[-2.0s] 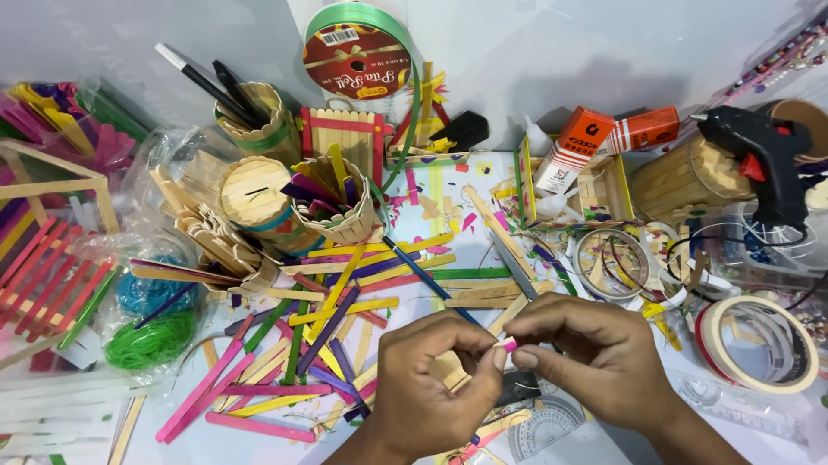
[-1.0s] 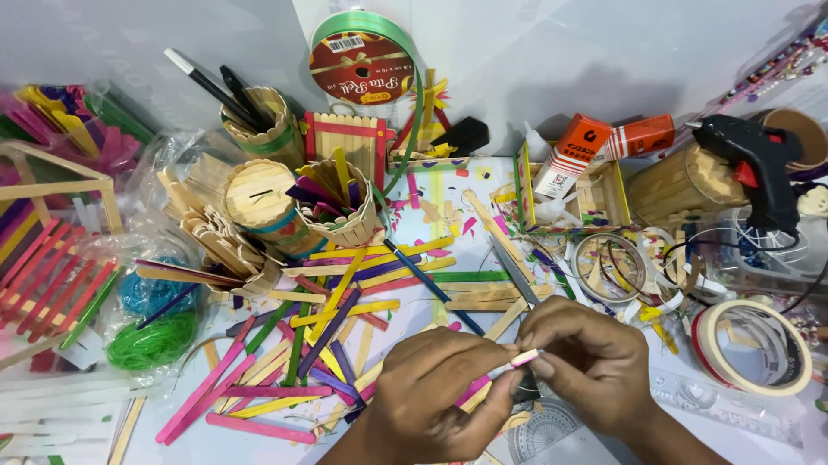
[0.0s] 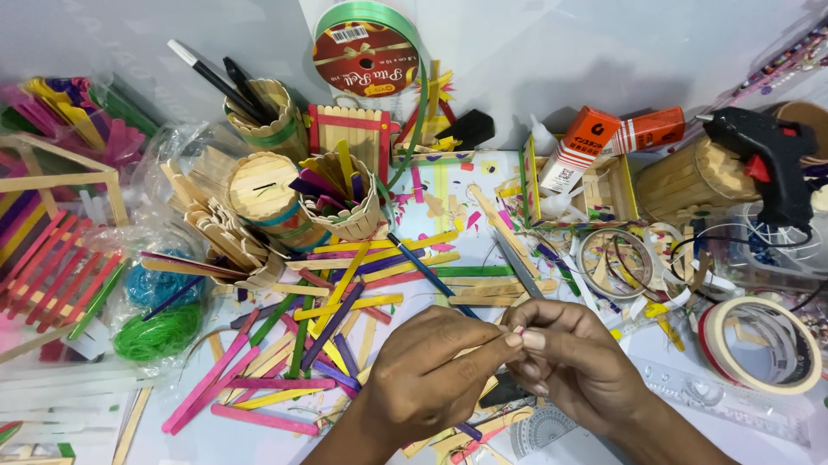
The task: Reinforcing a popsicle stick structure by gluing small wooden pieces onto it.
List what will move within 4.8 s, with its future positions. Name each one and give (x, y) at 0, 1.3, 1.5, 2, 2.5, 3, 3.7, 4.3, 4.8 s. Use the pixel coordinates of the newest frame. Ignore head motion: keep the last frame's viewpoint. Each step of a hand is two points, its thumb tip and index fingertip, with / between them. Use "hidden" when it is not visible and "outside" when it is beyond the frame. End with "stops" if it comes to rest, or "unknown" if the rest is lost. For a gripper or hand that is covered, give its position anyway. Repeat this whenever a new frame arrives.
small pink and plain wood stick piece: (517, 333) (525, 351) (522, 354) (527, 351) (528, 352) (522, 355) (495, 331) (473, 311) (477, 307)
small white glue bottle with long nozzle: (555, 205) (555, 205) (555, 205) (555, 205) (555, 205) (555, 205) (561, 207) (592, 195) (609, 274)
left hand: (497, 352)/(517, 340) (518, 352)/(521, 353) (517, 353)/(519, 351) (514, 353)/(520, 348) (508, 354)/(521, 345) (518, 355)/(517, 348) (492, 332)/(484, 330) (469, 311)/(471, 320) (473, 313)/(466, 314)
right hand: (524, 339)/(515, 341) (534, 352)/(533, 349) (533, 353)/(530, 350) (534, 352)/(529, 351) (538, 355)/(535, 341) (530, 358)/(527, 344) (552, 213)/(570, 178) (581, 201)/(602, 193) (611, 288)/(604, 259)

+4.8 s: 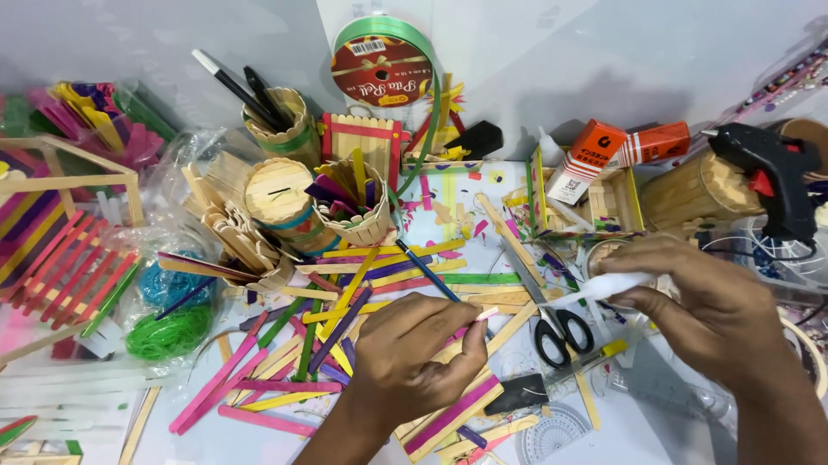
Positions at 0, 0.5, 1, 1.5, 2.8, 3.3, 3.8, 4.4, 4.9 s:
small pink and plain wood stick piece: (486, 314) (486, 312) (487, 313) (488, 314) (506, 325) (510, 329) stops
small white glue bottle with long nozzle: (616, 284) (615, 291) (616, 292) (615, 293) (588, 304) (572, 326) (569, 329) (578, 335) (569, 347)
left hand: (482, 320)/(476, 320) (483, 317)/(476, 315) (485, 318)/(478, 317) (483, 319)/(479, 319) (502, 328)/(496, 340) (511, 336)/(509, 340) (512, 337)/(507, 339) (511, 333)/(510, 339) (508, 331)/(515, 319)
right hand: (618, 298)/(610, 270) (632, 290)/(611, 271) (628, 289)/(610, 270) (630, 291)/(613, 273) (540, 313)/(530, 302) (517, 334)/(517, 328) (518, 334)/(518, 329) (516, 337)/(520, 336) (522, 338)/(520, 325)

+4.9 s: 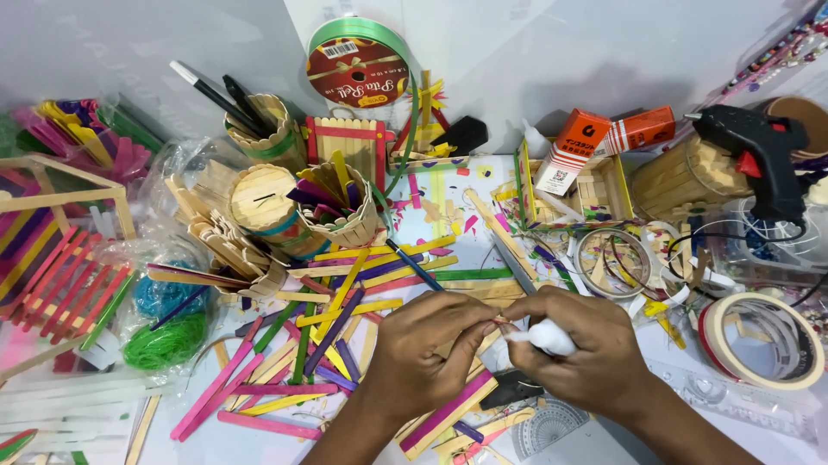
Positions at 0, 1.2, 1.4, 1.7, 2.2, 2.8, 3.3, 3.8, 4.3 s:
small pink and plain wood stick piece: (498, 322) (469, 299) (469, 300) (470, 301) (471, 301) (470, 302) (470, 303) (469, 301) (497, 336)
small white glue bottle with long nozzle: (550, 338) (592, 283) (593, 284) (591, 285) (592, 285) (594, 286) (594, 286) (612, 269) (564, 310)
left hand: (493, 325)/(499, 312) (466, 304)/(468, 298) (467, 303)/(468, 297) (467, 306)/(469, 300) (468, 307)/(470, 301) (468, 307)/(470, 301) (468, 308)/(470, 302) (468, 307)/(470, 301) (497, 337)/(496, 328)
right hand: (509, 331)/(506, 318) (589, 297)/(581, 264) (590, 299)/(582, 266) (590, 298)/(581, 267) (590, 296)/(582, 267) (591, 296)/(582, 268) (594, 297)/(582, 269) (603, 281)/(603, 258) (550, 327)/(552, 300)

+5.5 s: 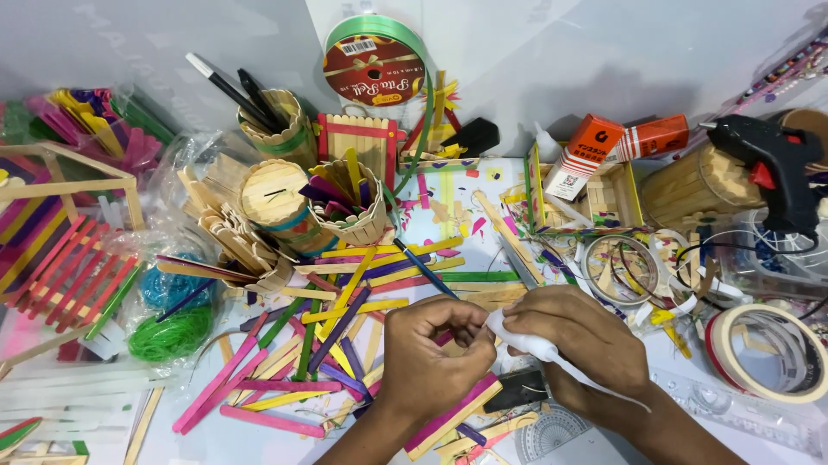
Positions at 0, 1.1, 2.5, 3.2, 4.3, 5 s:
small pink and plain wood stick piece: (485, 325) (502, 312) (488, 299) stops
small white glue bottle with long nozzle: (523, 338) (537, 307) (588, 295) (606, 290) stops
left hand: (487, 335)/(491, 329) (502, 327)/(498, 307) (486, 305)/(483, 296) stops
right hand: (534, 337)/(507, 327) (511, 325)/(504, 305) (581, 314)/(562, 257) (599, 308)/(598, 273) stops

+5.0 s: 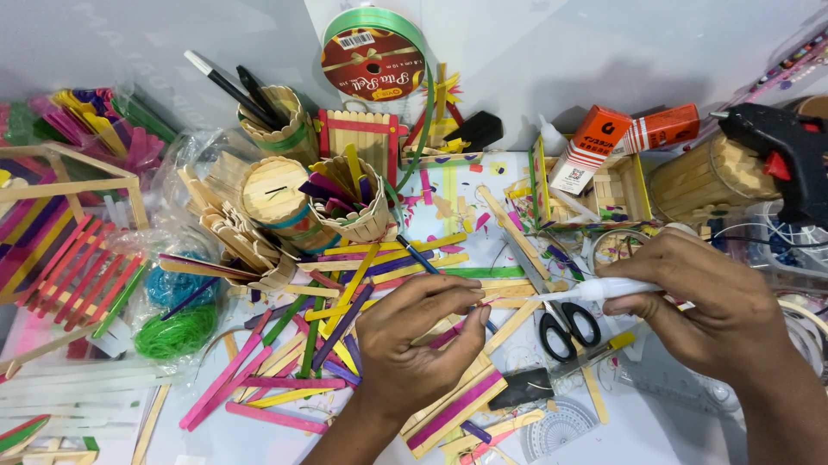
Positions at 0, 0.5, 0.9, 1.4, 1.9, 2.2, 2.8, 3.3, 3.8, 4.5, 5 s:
small pink and plain wood stick piece: (485, 302) (487, 303) (486, 302) (487, 301) (483, 296) (483, 297) (469, 291) (486, 316) (466, 294) (481, 313) (484, 310)
small white glue bottle with long nozzle: (612, 288) (610, 290) (614, 288) (611, 290) (621, 285) (618, 287) (648, 237) (576, 200) (566, 208) stops
left hand: (485, 305)/(482, 297) (487, 305)/(485, 297) (487, 305)/(485, 297) (487, 305)/(488, 297) (481, 301)/(478, 293) (482, 302)/(480, 295) (468, 295)/(467, 289) (485, 320)/(483, 313) (463, 303)/(462, 293) (483, 314)/(480, 311) (478, 306)/(489, 299)
right hand: (608, 304)/(601, 273) (604, 307)/(601, 273) (610, 301)/(605, 273) (606, 307)/(603, 273) (616, 298)/(608, 272) (614, 302)/(608, 276) (638, 255)/(639, 218) (565, 211)/(569, 196) (610, 237)/(618, 220) (491, 328)/(485, 307) (490, 331)/(493, 321)

